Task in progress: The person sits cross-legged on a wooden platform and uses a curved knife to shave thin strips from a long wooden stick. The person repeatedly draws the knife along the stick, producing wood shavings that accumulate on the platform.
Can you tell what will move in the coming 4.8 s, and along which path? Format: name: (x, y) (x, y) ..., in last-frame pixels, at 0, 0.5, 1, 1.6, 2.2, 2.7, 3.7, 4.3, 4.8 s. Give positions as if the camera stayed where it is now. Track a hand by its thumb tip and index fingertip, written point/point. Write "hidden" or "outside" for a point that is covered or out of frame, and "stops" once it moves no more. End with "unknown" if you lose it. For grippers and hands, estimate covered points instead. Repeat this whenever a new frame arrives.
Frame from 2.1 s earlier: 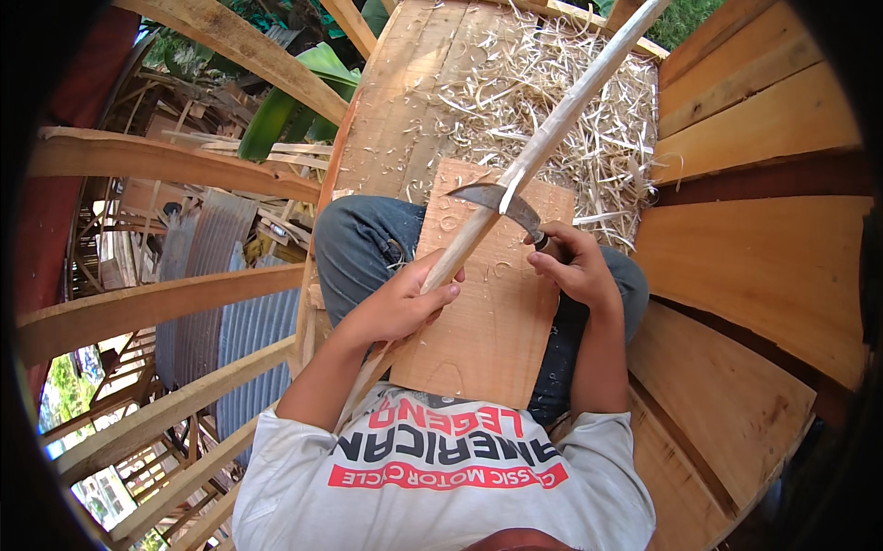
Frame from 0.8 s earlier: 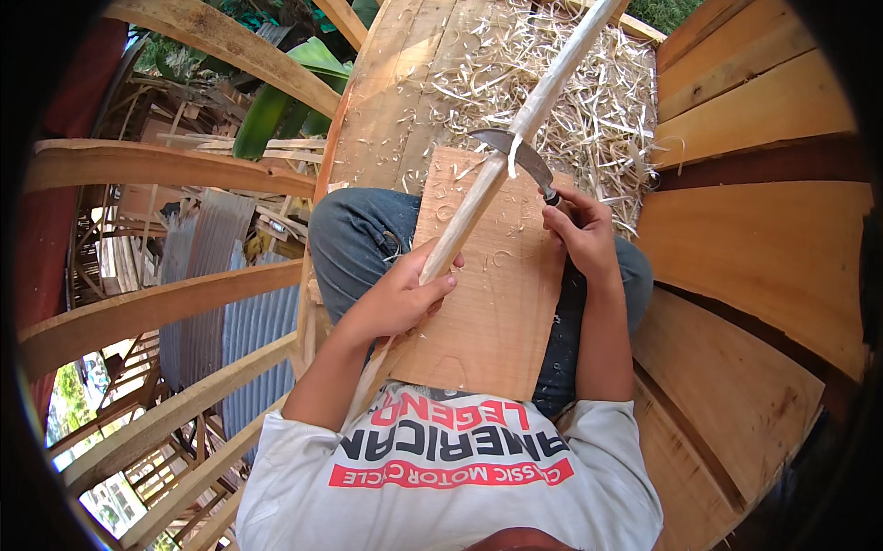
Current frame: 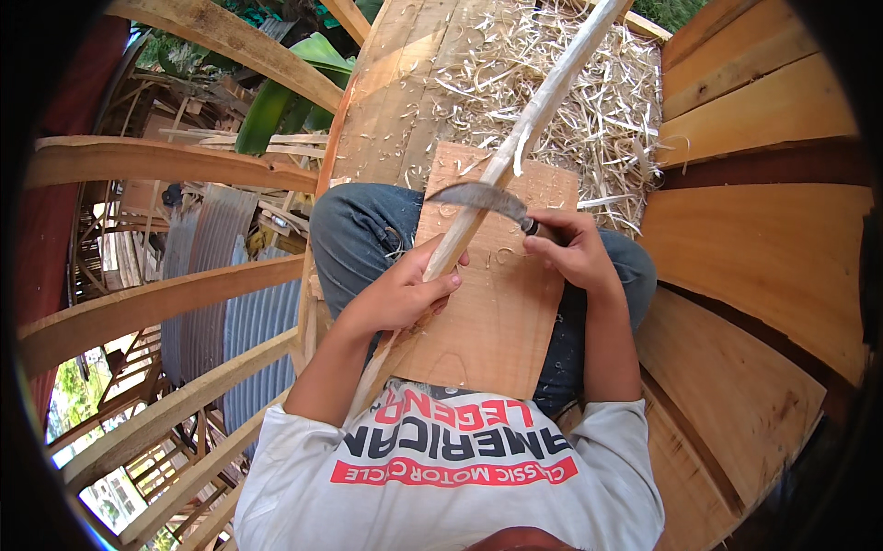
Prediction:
long wooden stick: (477, 207) (482, 209) (485, 211) (483, 211) (488, 210) (491, 212) (486, 205) (494, 202) (497, 204)
curved knife: (502, 202) (543, 148) (537, 152) (545, 147) (558, 141) (579, 134) (547, 168) (528, 197) (578, 147)
left hand: (461, 281)/(466, 269) (464, 286)/(467, 273) (462, 293)/(466, 279) (459, 295)/(465, 280) (460, 299)/(465, 282) (453, 305)/(460, 288) (450, 287)/(453, 285) (454, 290)/(457, 288) (458, 290)/(458, 289)
right hand: (539, 219)/(536, 196) (542, 214)/(539, 190) (538, 219)/(529, 201) (542, 210)/(539, 189) (559, 199)/(558, 178) (559, 201)/(556, 183) (556, 206)/(560, 213) (537, 215)/(568, 225) (582, 159)/(611, 174)

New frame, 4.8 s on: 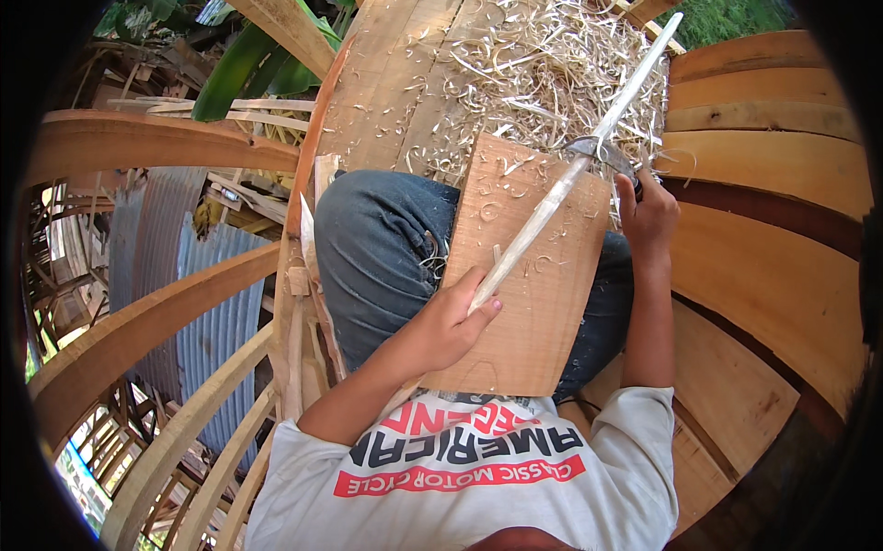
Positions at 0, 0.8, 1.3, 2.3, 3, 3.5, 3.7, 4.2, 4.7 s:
long wooden stick: (544, 212) (538, 222) (576, 237) (542, 219) (540, 232) (540, 217) (547, 217) (550, 215) (505, 200)
curved knife: (611, 157) (584, 201) (696, 154) (584, 202) (569, 225) (591, 189) (628, 151) (675, 120) (572, 176)
left hand: (499, 302)/(494, 299) (496, 307)/(489, 298) (505, 328)/(494, 307) (496, 306)/(472, 280) (493, 315)/(470, 286) (493, 316)/(469, 285) (496, 312)/(473, 283) (489, 322)/(464, 296) (463, 291)/(464, 296)
right hand: (618, 171)/(637, 188) (585, 217)/(614, 233) (680, 170)/(670, 206) (582, 216)/(620, 236) (575, 240)/(605, 262) (601, 196)/(631, 222) (629, 164)/(655, 194) (676, 137)/(682, 171) (580, 198)/(588, 219)

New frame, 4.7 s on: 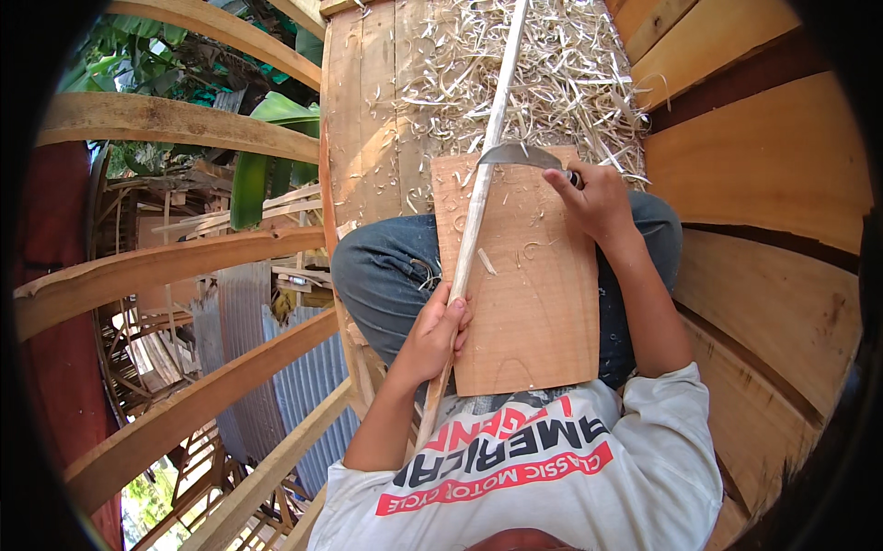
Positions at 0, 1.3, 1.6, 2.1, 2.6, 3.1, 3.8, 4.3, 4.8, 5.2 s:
long wooden stick: (476, 207) (475, 209) (502, 184) (508, 181) (490, 198) (488, 199) (527, 201) (485, 198) (521, 203) (524, 207)
curved knife: (533, 157) (615, 77) (596, 80) (608, 67) (510, 181) (513, 183) (570, 96) (559, 108) (560, 101) (604, 63)
left hand: (465, 298)/(473, 303) (454, 325)/(465, 328) (476, 325)/(481, 323) (484, 286)/(493, 301) (482, 258)/(493, 278) (495, 260)/(495, 272) (528, 274)/(522, 285) (485, 292)/(480, 306) (505, 313)/(500, 320) (501, 328)/(499, 331)
right hand: (542, 174)/(573, 189) (618, 91)/(637, 126) (603, 94)/(617, 117) (604, 93)/(604, 133) (537, 176)/(556, 181) (546, 177)/(553, 178) (592, 111)/(601, 113) (569, 131)/(578, 138) (580, 124)/(590, 126) (614, 102)/(622, 107)

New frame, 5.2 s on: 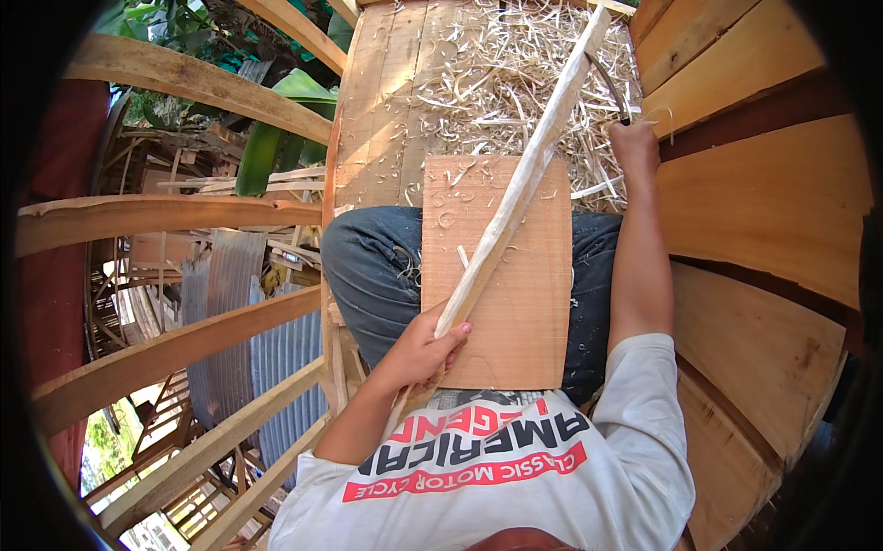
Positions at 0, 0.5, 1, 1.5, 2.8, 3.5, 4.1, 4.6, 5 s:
long wooden stick: (509, 214) (478, 206) (471, 210) (501, 211) (481, 231) (511, 236) (500, 238) (489, 248) (487, 234)
curved knife: (613, 90) (519, 166) (512, 150) (562, 126) (497, 239) (612, 201) (499, 275) (614, 180) (503, 255)
left hand: (470, 325)/(469, 328) (441, 302)/(457, 315) (448, 305)/(458, 316) (447, 306)/(468, 317) (447, 315)/(467, 306) (450, 335)/(469, 326) (454, 328)/(467, 319) (453, 329)/(468, 319) (440, 322)/(460, 318)
right hand: (616, 128)/(623, 135) (553, 178)/(559, 176) (554, 157)/(565, 155) (574, 144)/(584, 151) (524, 261)/(542, 257) (613, 242)/(616, 257) (522, 291)/(543, 286) (608, 209)/(617, 224) (531, 270)/(551, 273)

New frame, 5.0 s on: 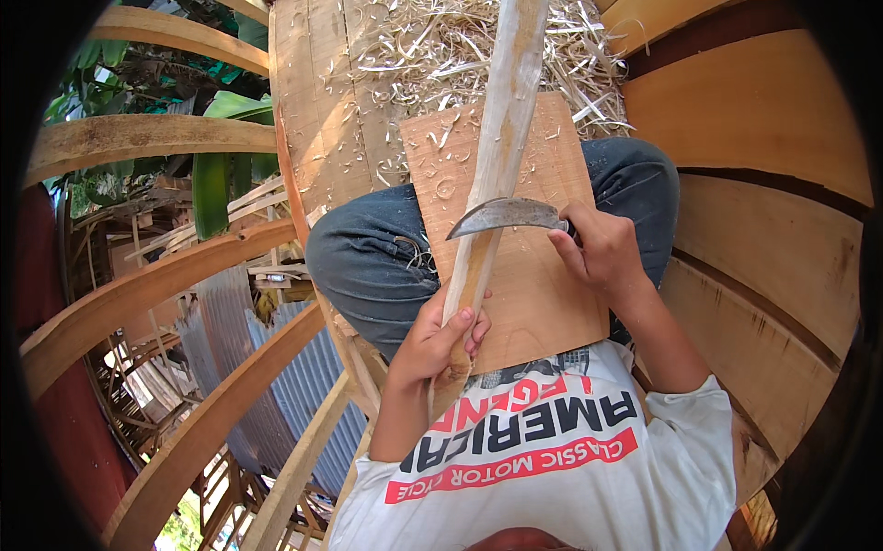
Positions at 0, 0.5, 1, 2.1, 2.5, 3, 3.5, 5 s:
long wooden stick: (493, 193) (583, 204) (505, 142) (570, 158) (504, 166) (501, 191) (502, 216) (501, 231)
curved knife: (519, 212) (707, 72) (623, 148) (678, 62) (600, 172) (570, 199) (546, 234) (527, 236)
left hand: (472, 307)/(489, 294) (507, 337)/(517, 317) (473, 289)/(453, 257) (518, 326)/(488, 307) (503, 298)/(462, 280) (507, 285)/(465, 238) (479, 366)/(435, 349) (472, 351)/(452, 354)
right hand: (556, 221)/(576, 219) (695, 100)/(691, 127) (620, 172)/(611, 196) (680, 101)/(688, 135) (607, 198)/(630, 211) (581, 225)/(598, 237) (563, 257)/(590, 264) (538, 251)/(587, 246)

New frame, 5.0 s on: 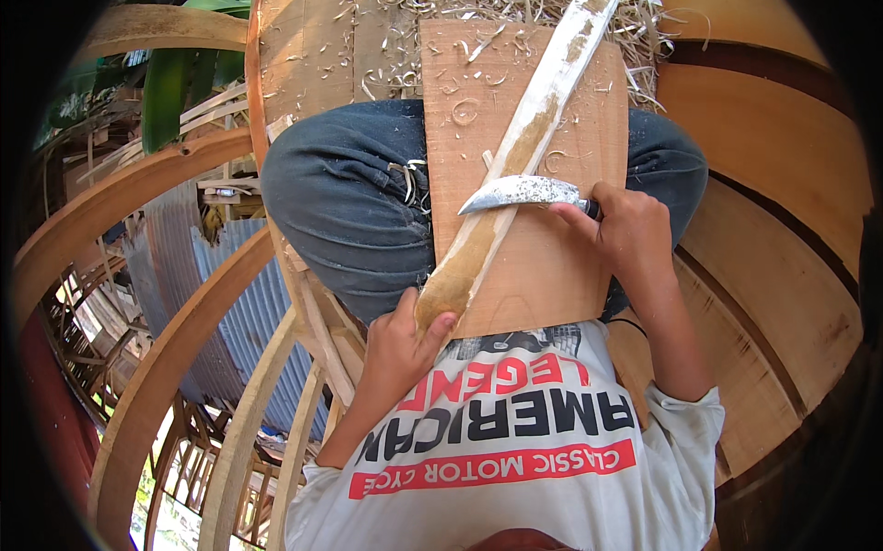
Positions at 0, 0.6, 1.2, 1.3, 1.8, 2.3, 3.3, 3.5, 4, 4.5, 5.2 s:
long wooden stick: (508, 176) (509, 178) (493, 186) (493, 180) (493, 183) (486, 208) (491, 208) (495, 222) (488, 221) (497, 213) (497, 218)
curved knife: (538, 190) (578, 145) (559, 143) (581, 94) (515, 236) (583, 92) (500, 250) (609, 87) (515, 229) (631, 101) (681, 73)
left hand: (454, 313)/(425, 310) (447, 308)/(430, 306) (445, 300)/(440, 289) (443, 298)/(439, 288) (441, 300)/(438, 287) (478, 333)/(442, 295) (453, 347)/(447, 306) (456, 353)/(447, 306) (457, 352)/(444, 301) (457, 347)/(447, 300) (452, 340)/(448, 298)
right hand: (551, 212)/(602, 218) (600, 165)/(643, 190) (569, 156)/(623, 160) (588, 122)/(637, 138) (538, 250)/(584, 252) (601, 128)/(647, 154) (514, 260)/(572, 250) (611, 124)/(657, 155) (536, 247)/(586, 233) (642, 138)/(680, 176) (669, 95)/(693, 142)

